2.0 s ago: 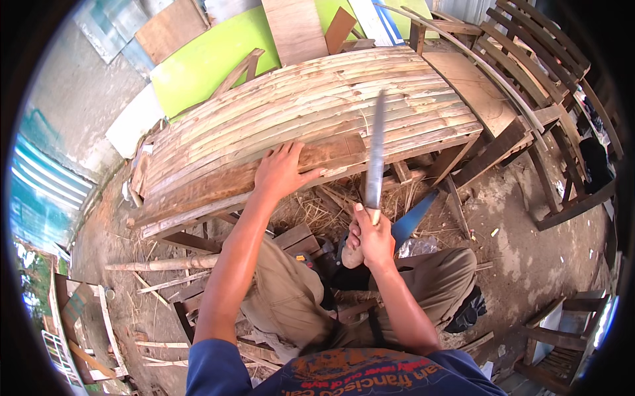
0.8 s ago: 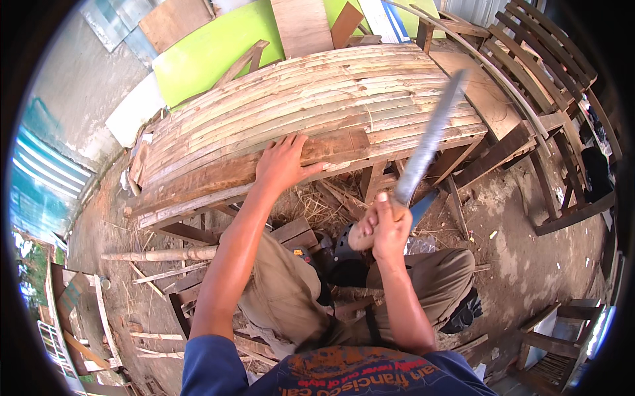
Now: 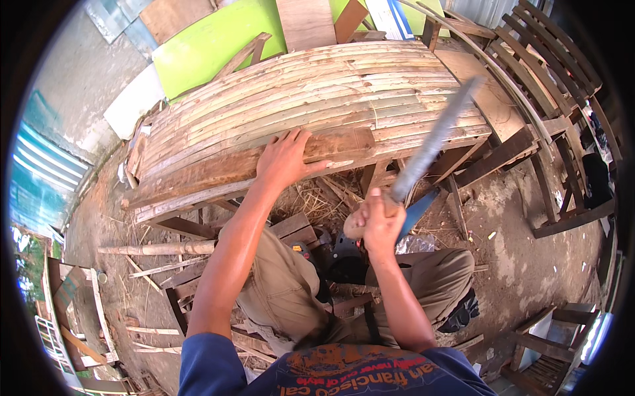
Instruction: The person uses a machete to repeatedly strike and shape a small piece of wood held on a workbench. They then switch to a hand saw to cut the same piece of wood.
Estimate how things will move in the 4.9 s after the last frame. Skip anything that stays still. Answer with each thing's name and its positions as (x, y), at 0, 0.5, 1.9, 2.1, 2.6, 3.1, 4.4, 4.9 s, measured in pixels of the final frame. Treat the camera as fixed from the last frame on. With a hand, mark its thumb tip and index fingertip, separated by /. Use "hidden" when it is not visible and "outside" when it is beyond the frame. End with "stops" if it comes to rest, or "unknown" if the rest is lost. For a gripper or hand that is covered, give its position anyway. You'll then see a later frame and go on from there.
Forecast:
machete with wooden handle: (417, 166) (446, 164) (369, 174) (373, 177) (370, 174) (367, 172) (404, 210) (413, 212)
left hand: (328, 166)/(306, 133) (324, 165)/(303, 132) (328, 167)/(304, 135) (327, 167)/(302, 135) (327, 168)/(303, 135) (328, 168)/(305, 135) (353, 136)/(348, 133) (341, 160)/(322, 125)
right hand: (367, 188)/(364, 201) (394, 184)/(389, 202) (349, 202)/(355, 214) (361, 198)/(365, 215) (357, 196)/(360, 209) (350, 198)/(352, 209) (381, 238)/(384, 244) (388, 238)/(390, 244)

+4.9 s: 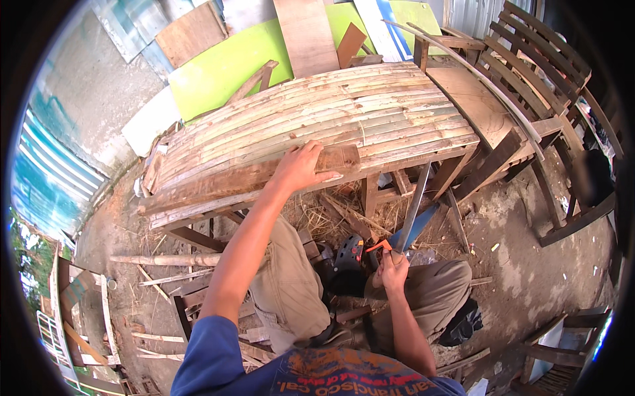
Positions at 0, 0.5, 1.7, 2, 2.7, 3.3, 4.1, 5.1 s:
machete with wooden handle: (408, 224) (390, 205) (361, 174) (385, 162) (418, 148) (387, 157) (452, 174) (390, 162)
left hand: (336, 175)/(319, 144) (342, 172)/(318, 148) (322, 145)/(320, 151) (324, 146)/(320, 151) (323, 147)/(320, 152) (320, 145)/(317, 151) stops
right hand: (384, 249)/(387, 254) (363, 239)/(364, 248) (345, 203)/(348, 218) (362, 193)/(364, 212) (372, 188)/(373, 202) (364, 187)/(365, 200) (391, 179)/(388, 188) (365, 198)/(369, 212)

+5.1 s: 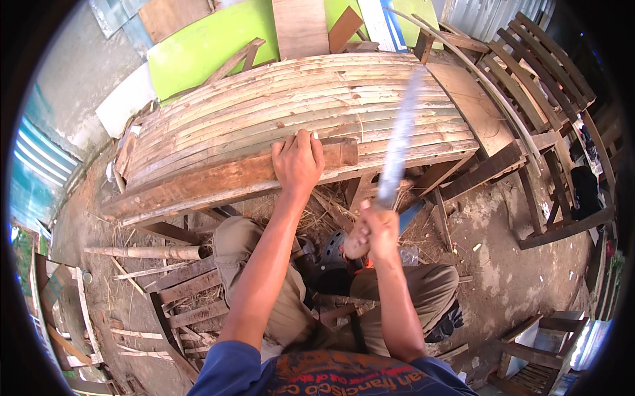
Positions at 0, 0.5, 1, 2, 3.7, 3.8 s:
machete with wooden handle: (393, 166) (360, 176) (361, 173) (362, 173) (410, 158) (412, 157)
right hand: (363, 204)/(366, 219) (344, 211)/(353, 224) (345, 207)/(349, 222) (345, 198)/(341, 218) (361, 221)/(365, 229) (362, 221)/(365, 231)

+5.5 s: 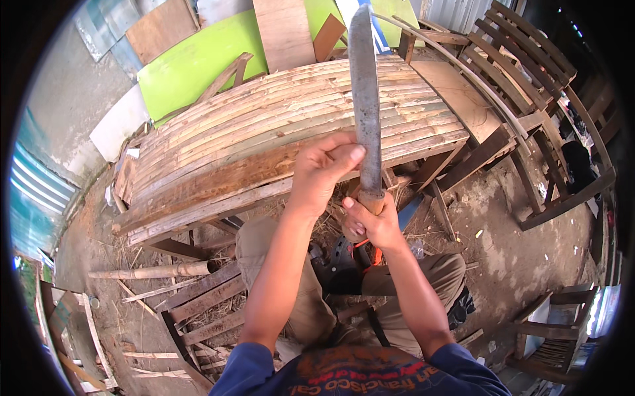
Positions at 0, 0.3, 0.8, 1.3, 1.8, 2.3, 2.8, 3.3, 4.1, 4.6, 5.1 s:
machete with wooden handle: (368, 126) (360, 122) (299, 146) (333, 174) (369, 257) (361, 267) (353, 192) (366, 189) (388, 230) (390, 195) (372, 170)
left hand: (353, 148)/(359, 135) (365, 179)/(364, 172) (356, 217)/(367, 176) (373, 199)/(387, 182) (387, 246)/(408, 235) (375, 252)/(392, 244) (357, 213)/(352, 212) (368, 208)/(365, 208) (352, 204)/(350, 200) (288, 141)/(279, 139) (291, 147)/(286, 146)
right hand: (346, 197)/(351, 209) (342, 215)/(347, 217) (361, 210)/(376, 195) (380, 197)/(395, 183) (398, 189)/(414, 195) (381, 195)/(398, 198) (335, 240)/(342, 234) (340, 273)/(339, 264) (376, 246)/(371, 256) (388, 210)/(379, 220) (363, 184)/(360, 192)

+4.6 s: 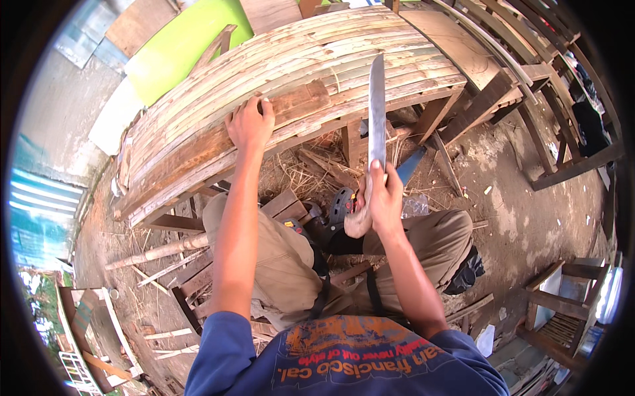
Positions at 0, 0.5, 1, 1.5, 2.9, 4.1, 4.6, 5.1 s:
machete with wooden handle: (377, 145) (355, 120) (339, 124) (348, 119) (388, 113) (333, 124) (338, 118) (383, 18)
right hand: (376, 161)/(368, 173) (346, 135)/(344, 144) (337, 145)/(337, 153) (343, 144)/(346, 149) (361, 134)/(362, 139) (332, 137)/(337, 143) (335, 134)/(348, 129) (366, 49)/(379, 54)

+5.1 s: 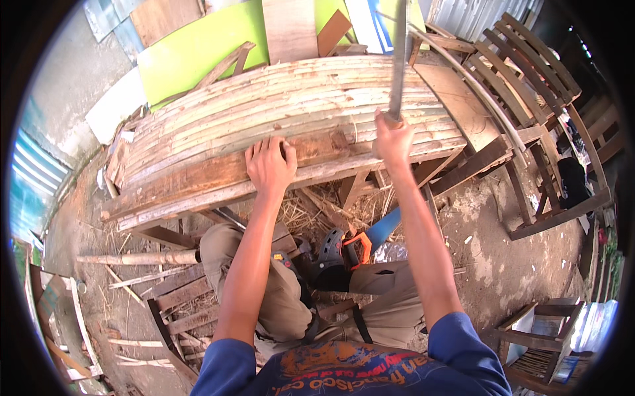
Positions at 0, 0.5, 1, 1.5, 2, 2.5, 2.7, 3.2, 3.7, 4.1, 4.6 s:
machete with wooden handle: (398, 77) (405, 83) (400, 81) (381, 75) (401, 159) (361, 179) (360, 182) (364, 190) (349, 209) (358, 181) (370, 169)
left hand: (279, 143)/(274, 142) (280, 147)/(276, 144) (278, 145)/(275, 145) (277, 142)/(272, 141) (306, 144)/(303, 136) (347, 162)/(356, 156) (352, 169)/(360, 164) (358, 183)/(367, 184) (282, 140)/(271, 144) (279, 146)/(272, 151) (278, 149)/(274, 153)
right hand: (377, 105)/(387, 111) (379, 103)/(381, 118) (368, 105)/(367, 118) (363, 104)/(366, 118) (379, 178)/(385, 192) (336, 242)/(345, 258) (324, 238)/(331, 251) (327, 249)/(332, 256) (332, 241)/(340, 257) (335, 215)/(340, 232) (341, 202)/(343, 215)

